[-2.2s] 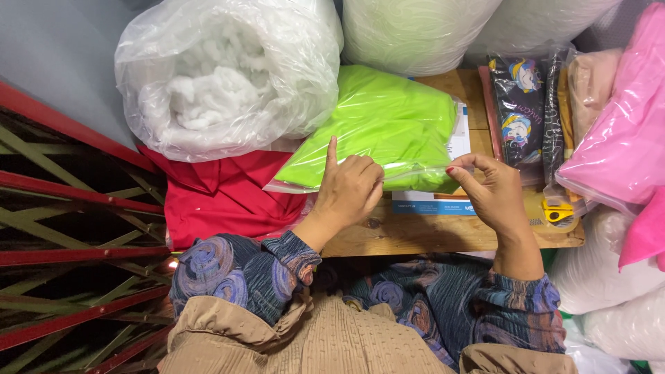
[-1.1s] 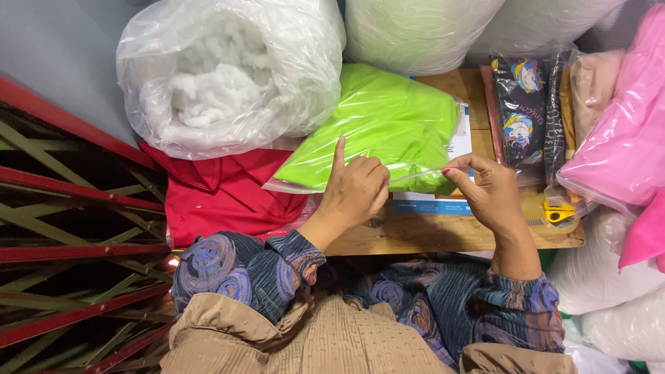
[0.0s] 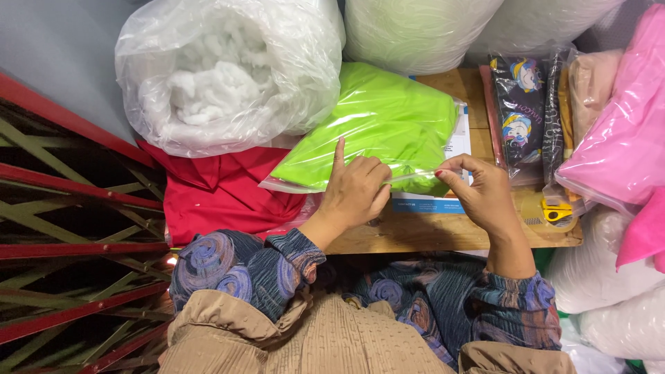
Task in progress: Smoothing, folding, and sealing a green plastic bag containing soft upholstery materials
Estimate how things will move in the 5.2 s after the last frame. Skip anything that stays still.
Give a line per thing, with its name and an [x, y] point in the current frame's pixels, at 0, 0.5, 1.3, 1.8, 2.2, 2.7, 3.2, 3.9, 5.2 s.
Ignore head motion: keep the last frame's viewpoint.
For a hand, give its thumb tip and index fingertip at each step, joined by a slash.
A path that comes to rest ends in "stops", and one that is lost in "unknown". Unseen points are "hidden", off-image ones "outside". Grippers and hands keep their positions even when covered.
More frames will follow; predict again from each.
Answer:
left hand: [388, 184]/[384, 178] [387, 182]/[384, 180] [390, 185]/[386, 182] [392, 188]/[389, 180] [394, 187]/[391, 182] [396, 190]/[391, 184] [397, 190]/[393, 186] stops
right hand: [437, 175]/[439, 173] [432, 177]/[433, 175] [429, 178]/[432, 176] [427, 179]/[430, 177] [424, 181]/[427, 179] [420, 182]/[424, 180] [417, 185]/[419, 182] [422, 193]/[424, 184] [424, 187]/[427, 184]

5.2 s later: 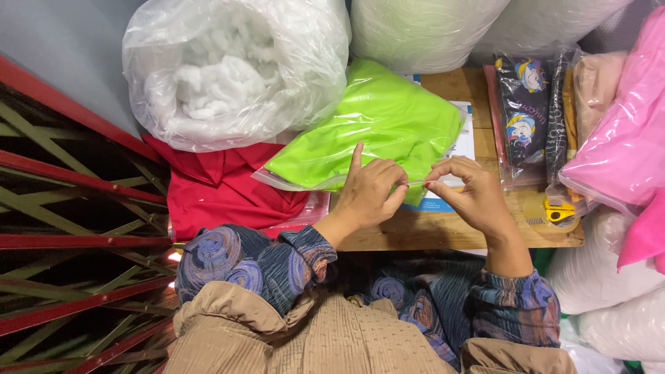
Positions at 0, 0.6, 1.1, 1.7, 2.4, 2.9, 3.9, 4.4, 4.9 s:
lime green cushion in clear zip bag: [378, 127] [380, 127] [379, 126] [414, 118] [422, 124] [422, 126] [419, 128] stops
left hand: [405, 186]/[399, 184] [409, 189]/[404, 187] [405, 186]/[400, 182] [368, 157]/[366, 156] [389, 165]/[388, 158] [389, 165]/[393, 163] [391, 172]/[393, 168] stops
right hand: [429, 186]/[432, 183] [420, 188]/[426, 186] [424, 184]/[428, 180] [532, 146]/[538, 144] [408, 163]/[412, 164] [411, 162]/[414, 163] [396, 167]/[400, 168] [397, 168]/[400, 167] [397, 173]/[401, 166]

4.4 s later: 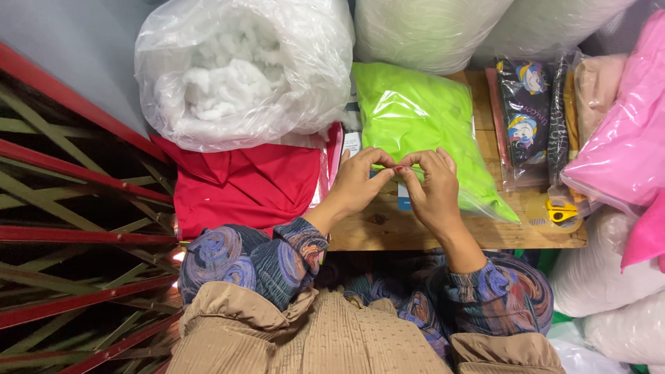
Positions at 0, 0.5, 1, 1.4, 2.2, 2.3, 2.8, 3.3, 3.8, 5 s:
lime green cushion in clear zip bag: [419, 130] [419, 132] [419, 133] [418, 134] [416, 132] [416, 133] [413, 130] [399, 131] [402, 146] [406, 166]
left hand: [391, 173]/[393, 169] [390, 173]/[391, 170] [389, 175]/[390, 173] [389, 175]/[389, 173] [386, 170]/[385, 166] [387, 172]/[387, 169] [359, 153]/[358, 151] [309, 149]/[309, 148] [329, 159]/[321, 148] [301, 175]/[277, 145]
right hand: [398, 167]/[400, 166] [397, 172]/[401, 166] [398, 172]/[403, 158] [395, 176]/[402, 156] [395, 175]/[400, 174] [395, 175]/[399, 173] [419, 168]/[428, 171] [471, 196]/[477, 196] [504, 178]/[518, 170] [500, 185]/[517, 150]

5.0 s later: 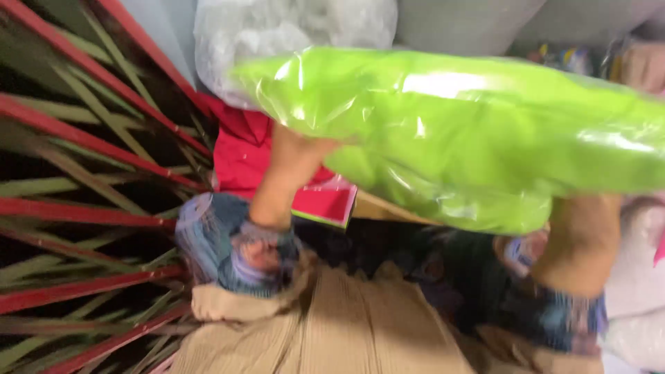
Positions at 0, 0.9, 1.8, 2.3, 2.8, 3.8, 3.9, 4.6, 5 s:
lime green cushion in clear zip bag: [457, 135] [422, 153] [421, 149] [469, 145] [469, 149] [435, 144] stops
left hand: [357, 134]/[335, 107] [441, 137]/[428, 108] [386, 141]/[362, 125] [379, 134]/[374, 103] [360, 132]/[363, 142] [424, 166]/[416, 138] [433, 145]/[421, 119] [418, 152]/[412, 125] [410, 233]/[430, 213]
right hand: [550, 161]/[571, 126] [459, 127]/[481, 113] [471, 158]/[485, 159] [581, 174]/[595, 164] [573, 99]/[589, 87] [436, 171]/[456, 149] [470, 141]/[483, 127] [462, 155]/[472, 134] [465, 232]/[466, 193]

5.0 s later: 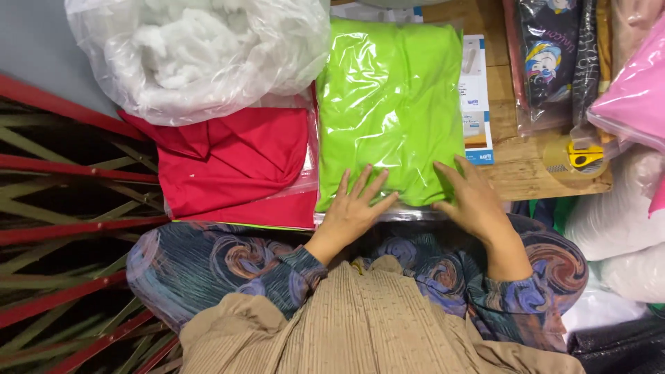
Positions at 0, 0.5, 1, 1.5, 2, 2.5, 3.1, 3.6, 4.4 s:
left hand: [379, 214]/[395, 192] [384, 205]/[377, 204] [386, 212]/[386, 204] [393, 186]/[393, 177] [387, 194]/[392, 193] [384, 207]/[388, 194] [384, 191]/[391, 176] [381, 191]/[385, 187] [383, 156]/[381, 158]
right hand: [435, 205]/[432, 164] [396, 221]/[396, 206] [391, 205]/[386, 195] [413, 187]/[406, 172] [415, 201]/[409, 187] [413, 208]/[408, 197] [402, 189]/[400, 196] [396, 191]/[392, 198] [392, 189]/[390, 192]

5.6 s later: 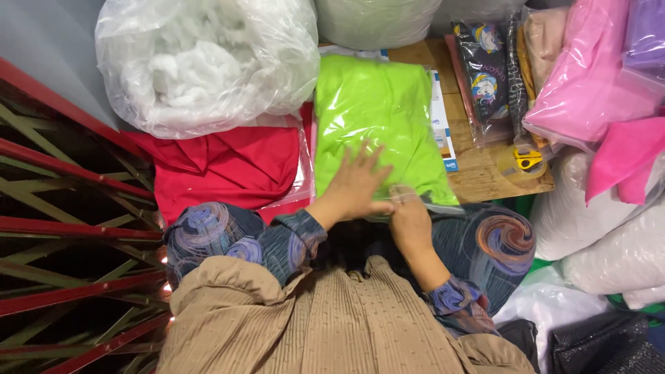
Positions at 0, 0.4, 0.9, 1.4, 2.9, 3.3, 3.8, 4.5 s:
lime green cushion in clear zip bag: [378, 131] [387, 120] [388, 113] [391, 115] [392, 118] [384, 135] [386, 128] [389, 130]
left hand: [390, 206]/[391, 170] [392, 202]/[394, 193] [398, 190]/[401, 186] [373, 172]/[376, 163] [350, 215]/[351, 193] [341, 211]/[332, 206] [329, 202]/[325, 184] [330, 192]/[320, 176]
right hand: [388, 204]/[392, 193] [394, 178]/[390, 151] [410, 187]/[415, 165] [414, 182]/[418, 170] [441, 199]/[435, 192] [430, 196]/[425, 199] [345, 205]/[348, 191] [354, 214]/[341, 206]

